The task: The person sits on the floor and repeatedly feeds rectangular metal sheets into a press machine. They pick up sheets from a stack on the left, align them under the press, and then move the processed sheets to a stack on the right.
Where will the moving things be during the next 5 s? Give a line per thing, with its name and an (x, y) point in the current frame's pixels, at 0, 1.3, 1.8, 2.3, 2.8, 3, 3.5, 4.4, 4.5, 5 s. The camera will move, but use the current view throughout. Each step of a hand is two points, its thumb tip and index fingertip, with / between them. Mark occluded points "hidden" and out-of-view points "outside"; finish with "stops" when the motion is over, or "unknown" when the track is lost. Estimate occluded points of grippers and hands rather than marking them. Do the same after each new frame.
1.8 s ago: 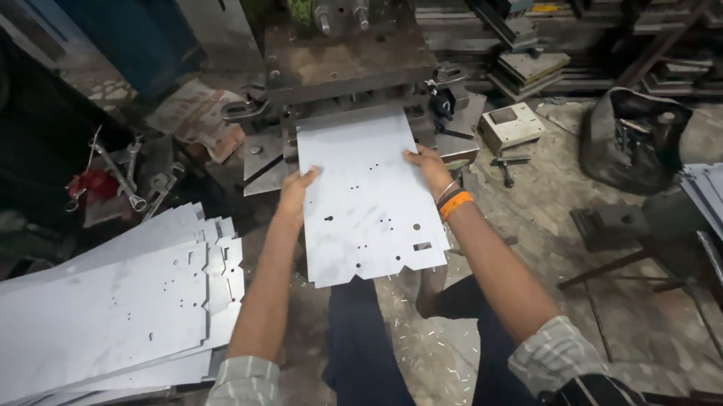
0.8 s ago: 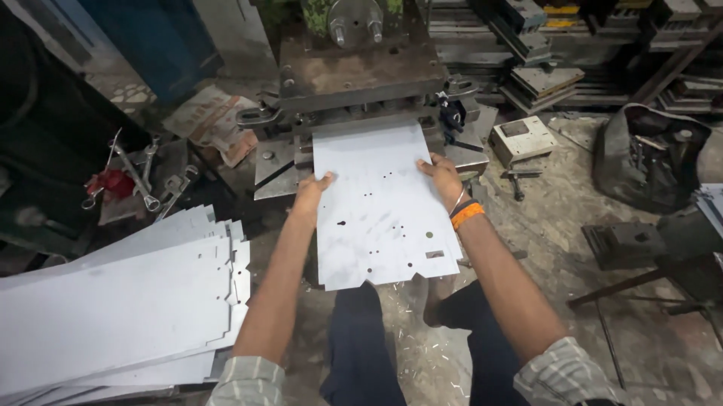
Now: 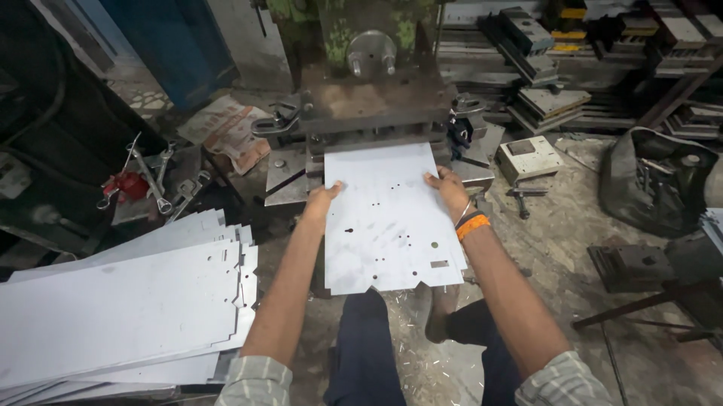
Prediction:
punched rectangular metal sheet: (390, 212) (392, 302) (386, 288) (374, 295) stops
punched rectangular metal sheet: (113, 314) (113, 314) (113, 314) (113, 314) (91, 340) (96, 335) (117, 325) (308, 329) (353, 326) (410, 291)
left hand: (341, 183)/(341, 187) (353, 273)/(355, 266) (343, 279)/(348, 282) (220, 285)/(214, 280) (240, 314)/(221, 302) (213, 306)/(191, 294) (229, 309)/(204, 298) (237, 374)/(237, 356) (297, 360)/(297, 343) (371, 311)/(371, 294)
right hand: (425, 175)/(424, 171) (425, 262)/(421, 253) (430, 271)/(429, 269) (315, 293)/(312, 277) (258, 313)/(259, 317) (264, 305)/(260, 314) (258, 305)/(256, 312) (381, 319)/(363, 316) (407, 318)/(397, 303) (476, 307)/(464, 283)

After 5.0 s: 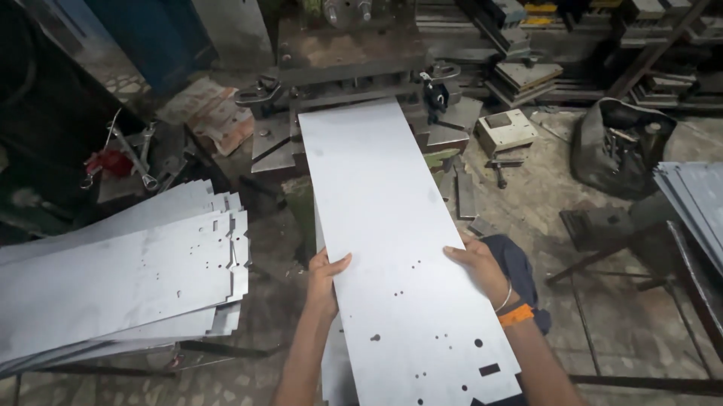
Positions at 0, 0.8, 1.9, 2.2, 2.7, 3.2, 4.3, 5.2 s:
punched rectangular metal sheet: (390, 248) (365, 164) (361, 167) (362, 170) (363, 171) (365, 242) (363, 278) (363, 278)
punched rectangular metal sheet: hidden (91, 258) (91, 258) (91, 258) (91, 258) (91, 258) (71, 275) (155, 258)
left hand: (350, 257)/(351, 244) (315, 149)/(324, 150) (317, 151)/(321, 156) (316, 151)/(321, 157) (317, 161)/(320, 155) (324, 245)/(327, 239) (199, 243)/(166, 239) (147, 284)/(132, 278)
right hand: (447, 250)/(437, 231) (400, 138)/(395, 132) (397, 140)/(394, 135) (396, 140)/(393, 136) (395, 149)/(400, 134) (406, 223)/(406, 210) (269, 248)/(266, 238) (289, 253)/(280, 249)

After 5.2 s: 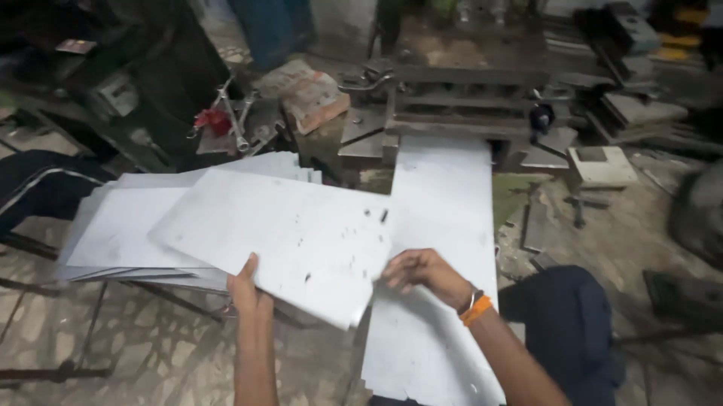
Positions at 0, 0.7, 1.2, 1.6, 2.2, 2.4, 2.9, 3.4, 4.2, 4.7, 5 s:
punched rectangular metal sheet: (282, 240) (473, 265) (483, 241) (483, 180) (481, 184) (478, 184) (474, 185) (471, 186) (465, 273) (450, 273) (459, 308)
punched rectangular metal sheet: hidden hidden (204, 228) (204, 228) (204, 228) (204, 228) (204, 228) (204, 228) (204, 228) (204, 228) (191, 238)
left hand: (253, 258)/(238, 248) (426, 256)/(427, 243) (419, 212)/(424, 206) (430, 155)/(438, 161) (431, 152)/(433, 153) (432, 152)/(433, 152) (430, 154)/(427, 157) (430, 155)/(427, 158) (430, 272)/(427, 262) (382, 242)/(375, 234) (284, 217)/(260, 206)
right hand: (400, 265)/(390, 258) (521, 258)/(511, 250) (537, 249)/(530, 233) (526, 162)/(518, 156) (525, 160)/(520, 155) (523, 161)/(519, 156) (518, 165)/(516, 161) (517, 166)/(519, 160) (521, 265)/(517, 248) (503, 249)/(518, 235) (383, 235)/(389, 220)

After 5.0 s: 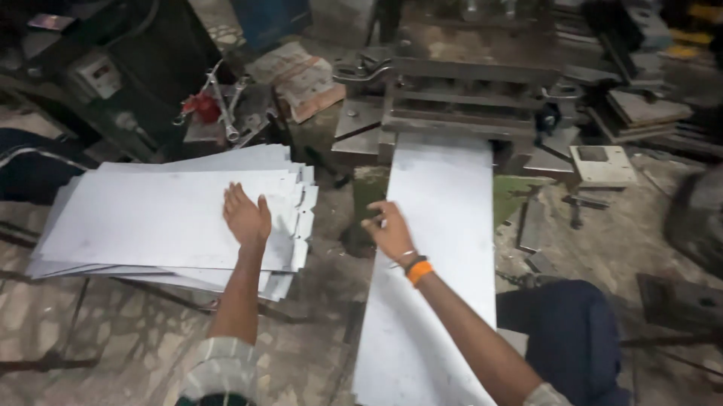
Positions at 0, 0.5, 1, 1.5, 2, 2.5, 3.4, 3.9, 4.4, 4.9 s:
punched rectangular metal sheet: (169, 219) (211, 212) (330, 275) (435, 252) (459, 246) (467, 182) (466, 169) (467, 170) (468, 169) (476, 203)
left hand: (266, 201)/(241, 189) (250, 231)/(227, 234) (259, 260)/(252, 244) (389, 252)/(392, 245) (417, 242)/(419, 235) (410, 142)/(428, 147) (427, 142)/(428, 143) (426, 144)/(425, 146) (426, 145)/(427, 147) (421, 182)/(427, 183)
right hand: (366, 223)/(373, 209) (316, 226)/(319, 226) (429, 245)/(398, 254) (501, 269)/(490, 257) (523, 262)/(512, 251) (519, 171)/(514, 160) (513, 150)/(509, 143) (511, 154)/(508, 149) (510, 156)/(509, 152) (522, 197)/(511, 190)

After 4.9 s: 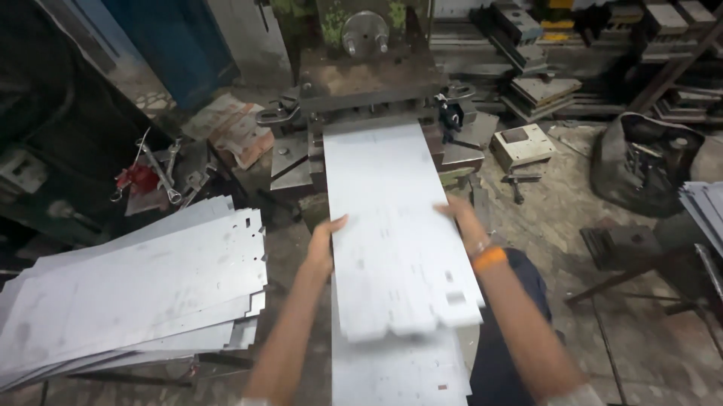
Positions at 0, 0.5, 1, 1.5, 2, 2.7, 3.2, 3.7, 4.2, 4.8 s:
punched rectangular metal sheet: (391, 223) (391, 288) (388, 280) (385, 297) stops
punched rectangular metal sheet: (133, 284) (133, 284) (133, 284) (120, 293) (125, 292) (299, 293) (382, 255) (379, 204) (379, 189) (384, 193)
left hand: (340, 213)/(350, 211) (346, 277)/(348, 269) (320, 251)/(304, 237) (223, 274)/(197, 262) (178, 303)/(149, 320) (243, 310)/(242, 296) (340, 273)/(341, 260) (327, 190)/(336, 186) (337, 162)/(340, 159) (339, 163)/(342, 161)
right hand: (438, 203)/(429, 197) (432, 268)/(430, 249) (421, 248)/(425, 231) (297, 285)/(296, 274) (244, 280)/(243, 278) (375, 271)/(358, 270) (427, 263)/(424, 244) (434, 180)/(425, 168) (417, 153)/(415, 146) (419, 155)/(416, 146)

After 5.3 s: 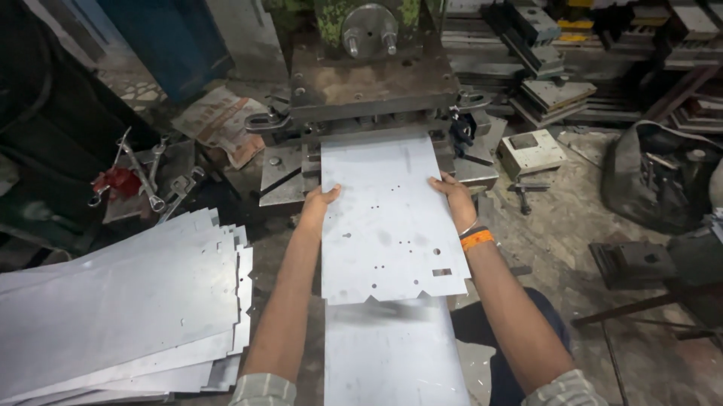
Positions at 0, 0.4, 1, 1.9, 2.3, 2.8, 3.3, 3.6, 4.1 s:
punched rectangular metal sheet: (386, 211) (390, 212) (388, 279) (384, 296) (390, 288) stops
punched rectangular metal sheet: (111, 307) (111, 307) (111, 307) (111, 307) (94, 323) (126, 314) (102, 322) (139, 321) (291, 337)
left hand: (341, 187)/(343, 184) (340, 189)/(344, 185) (317, 258)/(339, 254) (270, 264)/(267, 257) (216, 298)/(187, 288) (232, 305)/(204, 294) (138, 365)/(130, 375) (120, 366)/(133, 349) (223, 390)/(223, 363)
right hand: (433, 180)/(427, 171) (433, 181)/(434, 165) (457, 257)/(435, 254) (416, 280)/(423, 265) (296, 305)/(295, 292) (259, 305)/(259, 305) (224, 304)/(231, 303) (243, 330)/(246, 322) (356, 300)/(345, 297)

